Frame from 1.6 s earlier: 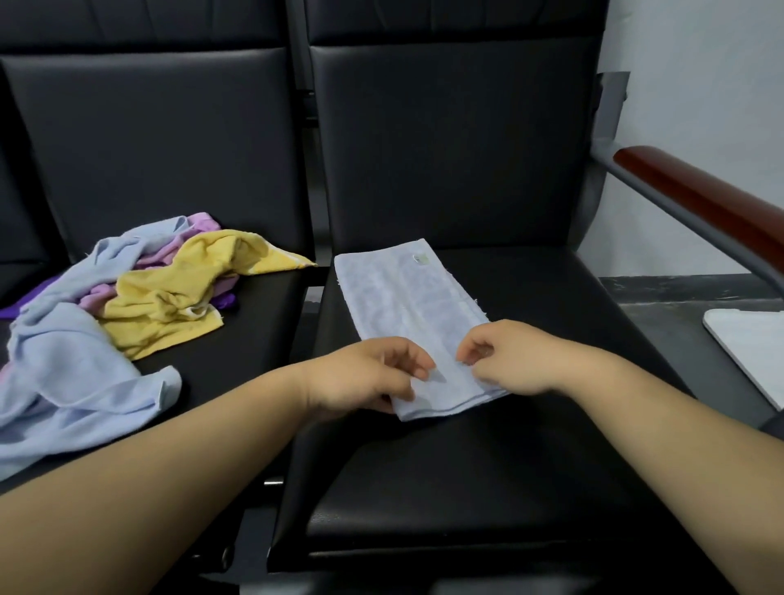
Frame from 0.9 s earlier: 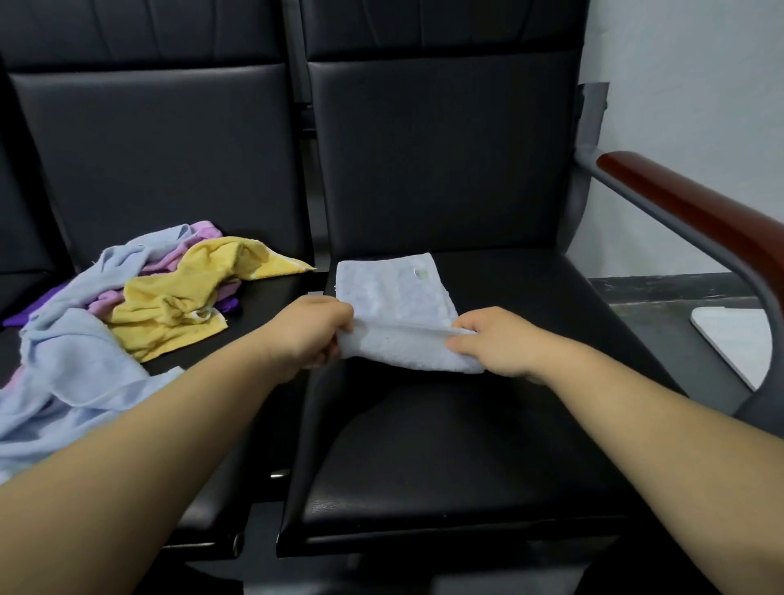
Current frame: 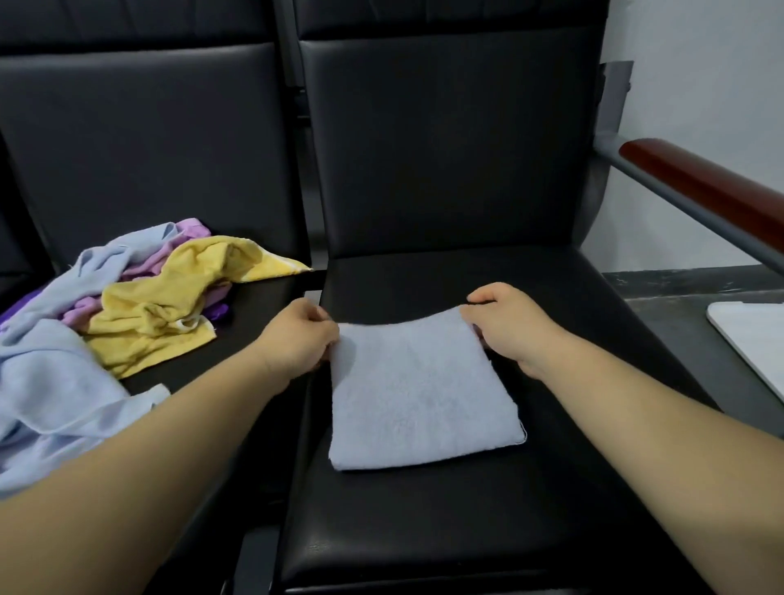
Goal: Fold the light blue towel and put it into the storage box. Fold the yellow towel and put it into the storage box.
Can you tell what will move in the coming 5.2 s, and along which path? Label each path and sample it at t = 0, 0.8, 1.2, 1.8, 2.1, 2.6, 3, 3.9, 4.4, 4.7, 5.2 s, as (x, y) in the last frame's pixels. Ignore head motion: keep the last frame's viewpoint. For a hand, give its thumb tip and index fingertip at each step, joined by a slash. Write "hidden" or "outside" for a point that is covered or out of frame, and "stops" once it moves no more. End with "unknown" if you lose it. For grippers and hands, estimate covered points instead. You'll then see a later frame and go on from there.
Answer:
light blue towel: (420, 393) (573, 308) outside outside outside hidden hidden hidden hidden hidden hidden
yellow towel: (169, 299) (169, 299) (169, 299) (169, 299) (169, 299) (169, 299) (169, 299) (213, 314) (279, 298) (408, 301) (438, 327)
left hand: (335, 327)/(330, 328) (463, 270)/(485, 248) outside outside (768, 442)/outside (250, 350)/(247, 321) (114, 353)/(101, 316) (168, 307)/(163, 305) (204, 266)/(213, 257) (345, 265)/(347, 255) (440, 414)/(418, 378)
right hand: (462, 309)/(465, 303) (594, 259)/(590, 255) outside outside outside (327, 373)/(332, 336) (174, 314)/(183, 298) (232, 227)/(214, 238) (329, 222)/(310, 217) (447, 208)/(430, 189) (467, 394)/(448, 353)

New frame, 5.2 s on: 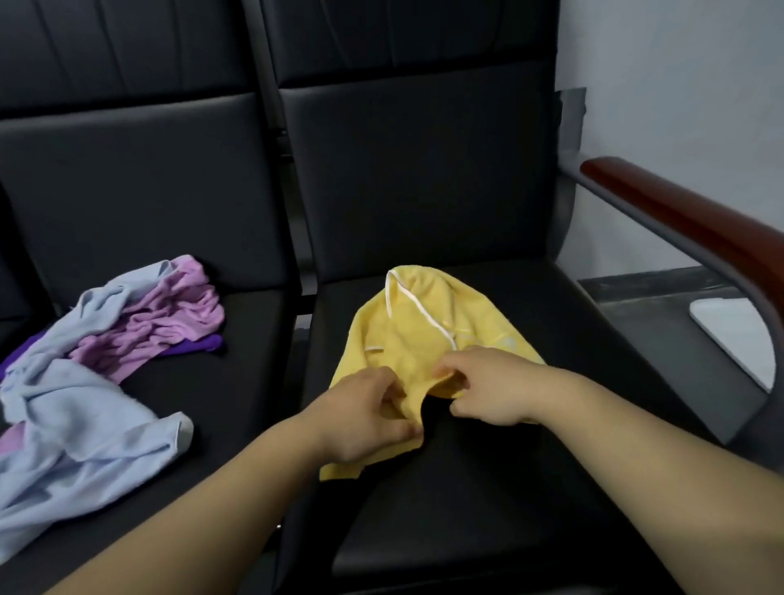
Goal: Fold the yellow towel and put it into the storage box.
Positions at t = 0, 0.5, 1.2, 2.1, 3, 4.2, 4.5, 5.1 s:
yellow towel: (419, 343) (425, 340) (393, 349) (384, 355) (383, 357) (383, 360) (396, 347) (403, 343)
left hand: (423, 426)/(402, 394) (347, 373)/(346, 386) (288, 342)/(314, 341) (310, 375)/(308, 375) (316, 338)/(318, 344) (307, 332)/(301, 328) (324, 367)/(331, 360) (325, 363)/(325, 359)
right hand: (449, 405)/(430, 368) (448, 317)/(447, 327) (400, 371)/(429, 374) (408, 350)/(423, 359) (394, 375)/(400, 358) (405, 358)/(424, 363) (405, 330)/(399, 318) (412, 339)/(398, 320)

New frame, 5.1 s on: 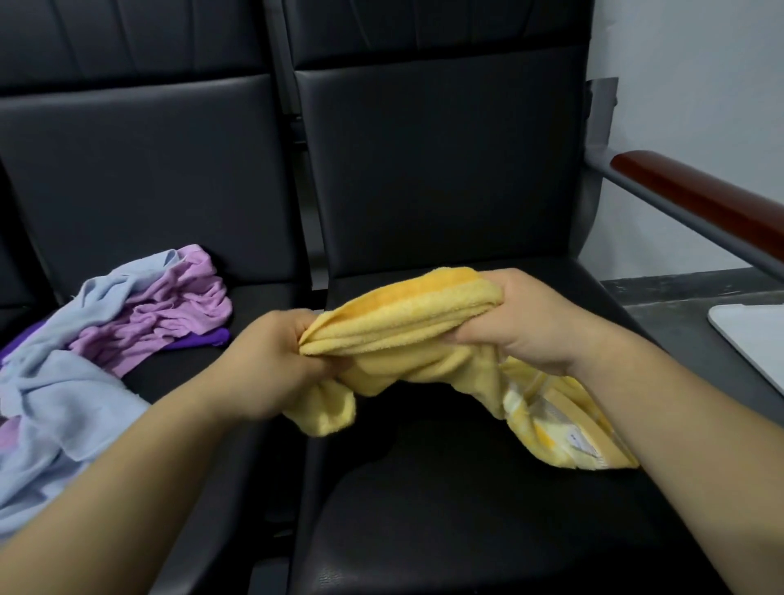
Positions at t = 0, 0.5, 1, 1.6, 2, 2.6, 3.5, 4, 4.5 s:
yellow towel: (429, 343) (427, 340) (424, 343) (432, 325) (430, 314) (428, 183) (423, 240) (430, 340) (432, 391)
left hand: (345, 364)/(346, 360) (362, 400)/(357, 371) (354, 370)/(353, 341) (356, 383)/(348, 369) (364, 327)/(361, 288) (358, 149)/(353, 100) (327, 148)/(327, 144) (359, 403)/(361, 367) (357, 378)/(355, 379)
right hand: (442, 340)/(426, 318) (450, 324)/(447, 328) (443, 320)/(435, 319) (448, 302)/(438, 274) (470, 297)/(460, 291) (522, 90)/(508, 81) (534, 146)/(532, 156) (514, 400)/(521, 376) (495, 384)/(503, 378)

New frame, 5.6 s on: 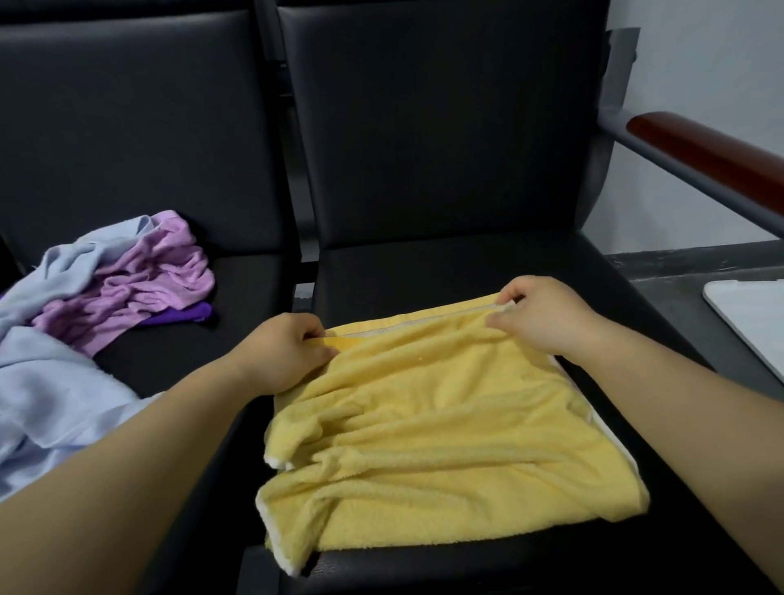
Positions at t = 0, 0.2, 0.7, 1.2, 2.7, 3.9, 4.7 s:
yellow towel: (443, 429) (442, 430) (445, 431) (445, 432) (442, 437) (430, 207) (419, 406)
left hand: (336, 348)/(327, 351) (315, 331)/(310, 340) (337, 349)/(336, 345) (337, 354)/(340, 343) (329, 340)/(320, 340) (248, 217)/(255, 222) (261, 343)/(273, 352)
right hand: (482, 316)/(490, 308) (508, 304)/(487, 287) (482, 344)/(506, 342) (481, 308)/(509, 317) (504, 309)/(506, 303) (592, 228)/(589, 240) (521, 318)/(531, 335)

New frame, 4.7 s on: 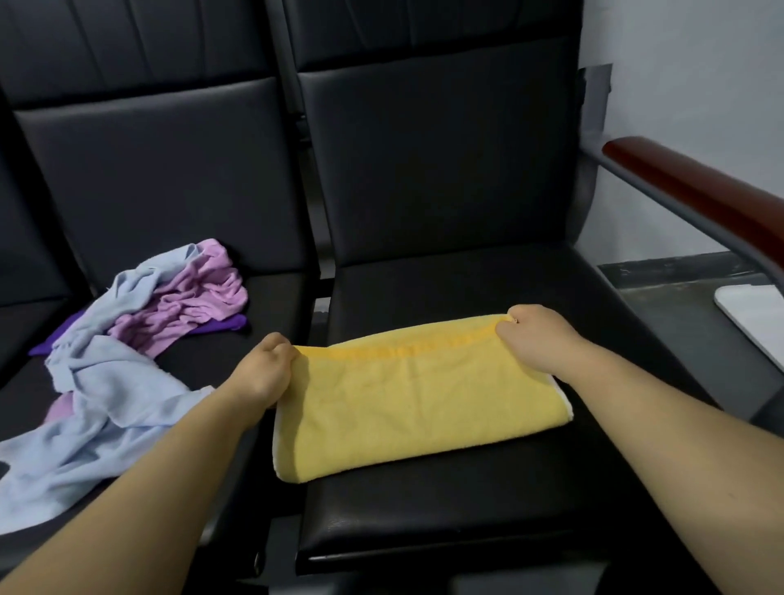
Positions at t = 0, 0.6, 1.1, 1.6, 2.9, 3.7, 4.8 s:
yellow towel: (416, 396) (407, 389) (415, 386) (421, 366) (414, 359) (419, 367) outside
left hand: (286, 345)/(296, 353) (290, 339)/(283, 347) (357, 345)/(349, 338) (391, 357)/(390, 333) (352, 360)/(350, 365) (352, 315)/(332, 306) outside
right hand: (503, 321)/(512, 335) (497, 313)/(504, 335) (451, 326)/(454, 320) (470, 375)/(462, 372) (463, 357)/(454, 354) (451, 312)/(455, 326) outside

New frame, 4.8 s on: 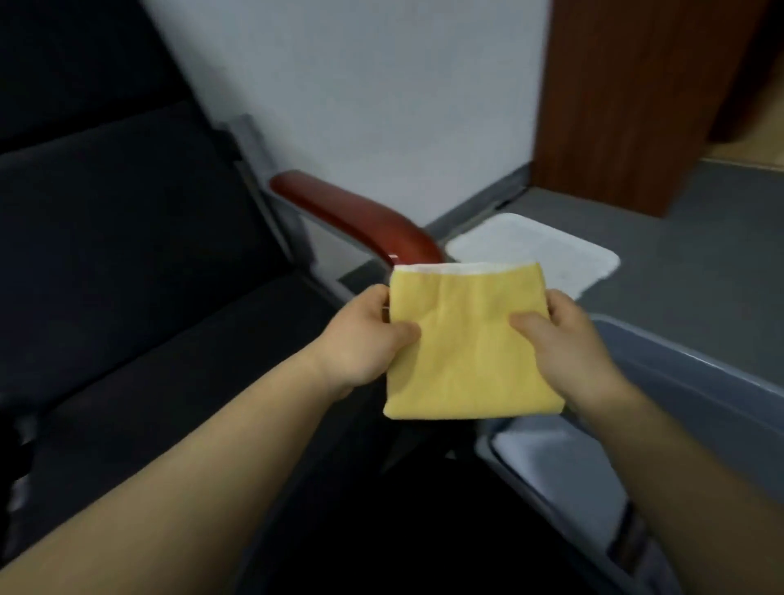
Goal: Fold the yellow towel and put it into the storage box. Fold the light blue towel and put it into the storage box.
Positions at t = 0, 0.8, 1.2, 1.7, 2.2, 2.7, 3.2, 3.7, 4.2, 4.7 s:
yellow towel: (469, 343) (574, 478) hidden hidden hidden hidden hidden hidden hidden hidden
light blue towel: outside outside outside outside outside outside outside (115, 450) (143, 432) (117, 422)
left hand: (415, 324)/(410, 305) (455, 382)/(462, 366) (56, 533)/(46, 501) outside outside outside outside outside (119, 530)/(111, 525) (50, 501)/(35, 509)
right hand: (503, 317)/(505, 314) (495, 395)/(501, 387) (132, 480)/(132, 458) outside outside outside outside (46, 363)/(108, 315) (208, 470)/(200, 460) (136, 491)/(153, 467)

